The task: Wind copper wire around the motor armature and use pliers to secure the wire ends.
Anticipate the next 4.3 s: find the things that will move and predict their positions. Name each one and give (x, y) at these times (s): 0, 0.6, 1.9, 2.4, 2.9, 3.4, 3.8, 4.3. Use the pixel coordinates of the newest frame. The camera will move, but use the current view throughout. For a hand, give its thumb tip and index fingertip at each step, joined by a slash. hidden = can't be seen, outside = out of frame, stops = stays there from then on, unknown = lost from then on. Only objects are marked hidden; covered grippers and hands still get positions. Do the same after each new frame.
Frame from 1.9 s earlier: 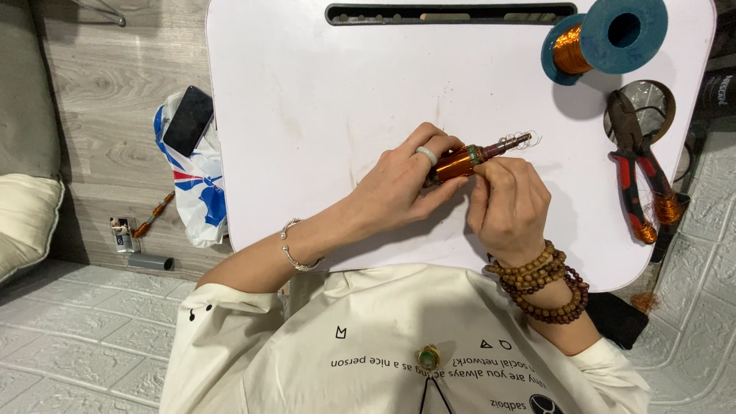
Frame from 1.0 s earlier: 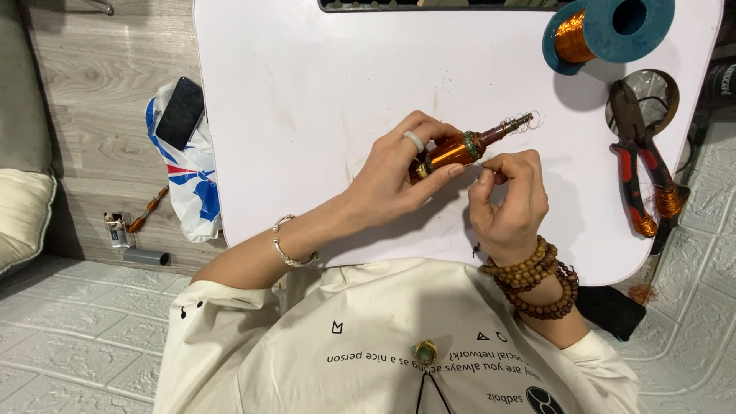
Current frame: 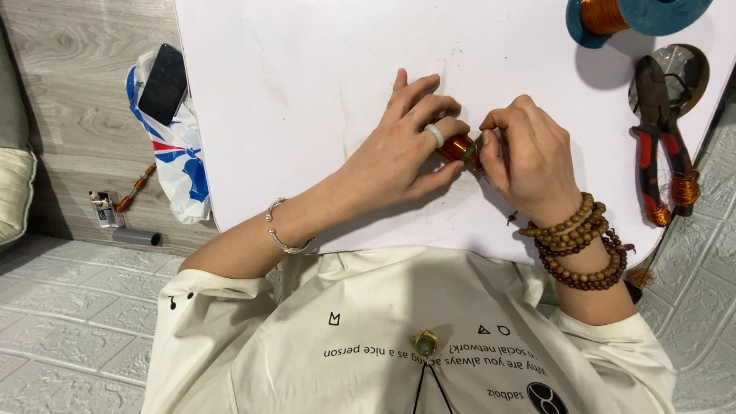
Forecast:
left hand: (464, 165)/(463, 131) (452, 162)/(459, 138) (451, 162)/(452, 150) (456, 166)/(459, 151) (451, 167)/(457, 149) (456, 166)/(468, 132) (448, 165)/(468, 137) (457, 167)/(464, 137)
right hand: (491, 128)/(491, 126) (477, 144)/(479, 143) (483, 157)/(484, 143) (466, 162)/(468, 160) (467, 159)/(471, 159) (475, 159)/(477, 160) (477, 158)/(477, 162) (471, 160)/(473, 160)

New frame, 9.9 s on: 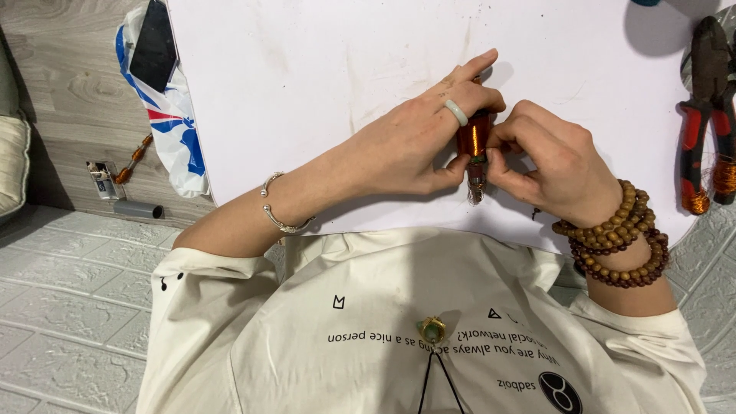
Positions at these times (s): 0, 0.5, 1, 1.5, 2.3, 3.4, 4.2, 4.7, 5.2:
copper-wound motor armature: (474, 136) (475, 138) (476, 138) (477, 137) (482, 133) (481, 142) (500, 117) (503, 123) (503, 123)
left hand: (465, 152)/(494, 114) (460, 150)/(490, 116) (467, 148)/(486, 122) (474, 154)/(497, 129) (482, 169)/(487, 164) (486, 161)/(495, 125) (504, 142)/(512, 131) (516, 136)/(514, 129) (519, 133)/(515, 126)
right hand: (495, 143)/(500, 146) (496, 146)/(499, 149) (496, 146)/(501, 148) (497, 147)/(503, 148) (498, 143)/(501, 145) (510, 142)/(511, 142) (510, 145)/(520, 128) (508, 145)/(516, 142) (512, 140)/(517, 139)

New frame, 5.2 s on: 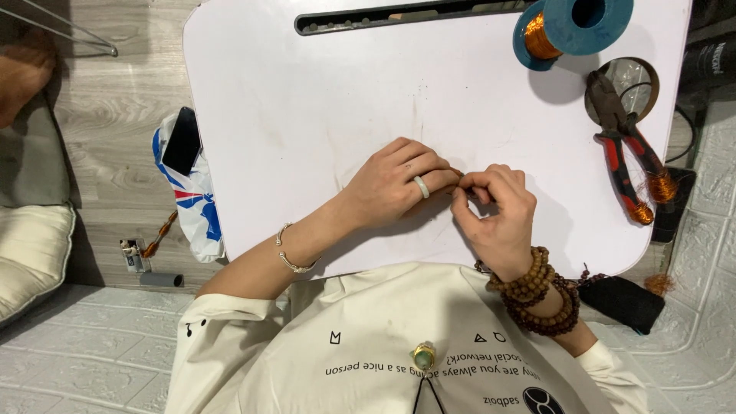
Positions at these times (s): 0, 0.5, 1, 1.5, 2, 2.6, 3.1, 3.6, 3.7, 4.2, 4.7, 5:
copper-wound motor armature: (445, 177) (444, 186) (450, 181) (447, 186) (450, 186) (448, 190) (445, 191) (450, 193) stops
left hand: (455, 183)/(451, 179) (456, 178)/(453, 175) (439, 165)/(439, 165) (454, 199)/(451, 170) (453, 200)/(454, 169) (449, 199)/(450, 176) (450, 211)/(447, 178) (458, 201)/(455, 181) (458, 198)/(456, 182) (456, 191)/(456, 184) stops
right hand: (459, 189)/(461, 188) (463, 187)/(463, 190) (467, 188)/(470, 191) (473, 186)/(473, 189) (482, 192)/(480, 184) (473, 193)/(469, 196) (465, 199)/(463, 203) (482, 199)/(473, 198) (481, 200)/(474, 199) (485, 202)/(478, 200) (484, 195)/(477, 195) (479, 195)/(484, 188)

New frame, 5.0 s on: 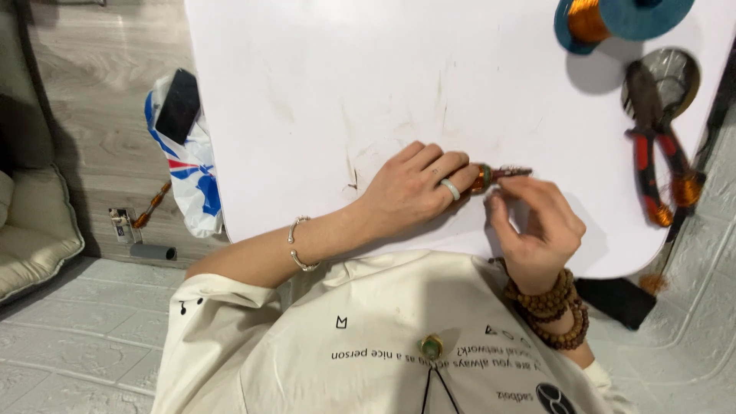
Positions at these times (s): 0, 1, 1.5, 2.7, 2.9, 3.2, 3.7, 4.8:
copper-wound motor armature: (467, 181) (461, 163) (462, 167) (464, 166) (462, 167) (460, 174) (457, 183) (461, 150)
left hand: (471, 182)/(471, 169) (464, 175)/(467, 146) (463, 179)/(469, 147) (464, 178)/(473, 153) (464, 179)/(471, 156) (465, 184)/(472, 157) (460, 193)/(468, 169) (470, 169)/(477, 140)
right hand: (494, 188)/(500, 181) (488, 172)/(485, 156) (485, 174)/(483, 158) (489, 178)/(481, 164) (488, 179)/(484, 162) (481, 185)/(482, 167) (478, 187)/(471, 181) (475, 174)/(475, 167)

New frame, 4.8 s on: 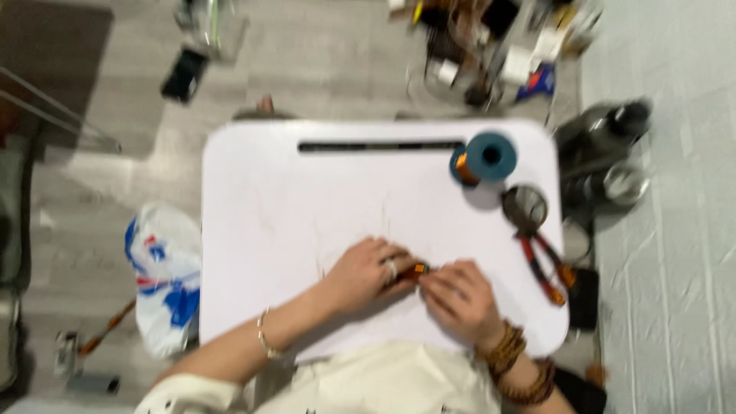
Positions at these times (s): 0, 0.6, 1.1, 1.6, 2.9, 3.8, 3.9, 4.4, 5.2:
copper-wound motor armature: (407, 273) (407, 277) (409, 274) (414, 285) (417, 291) (414, 287) stops
right hand: (421, 291)/(419, 285) (423, 290)/(423, 282) (429, 288)/(430, 284) (433, 289)/(432, 289) (440, 292)/(435, 291) (436, 290)/(431, 290) (433, 288)/(430, 288) (434, 289)/(428, 287) (430, 285)/(423, 283)

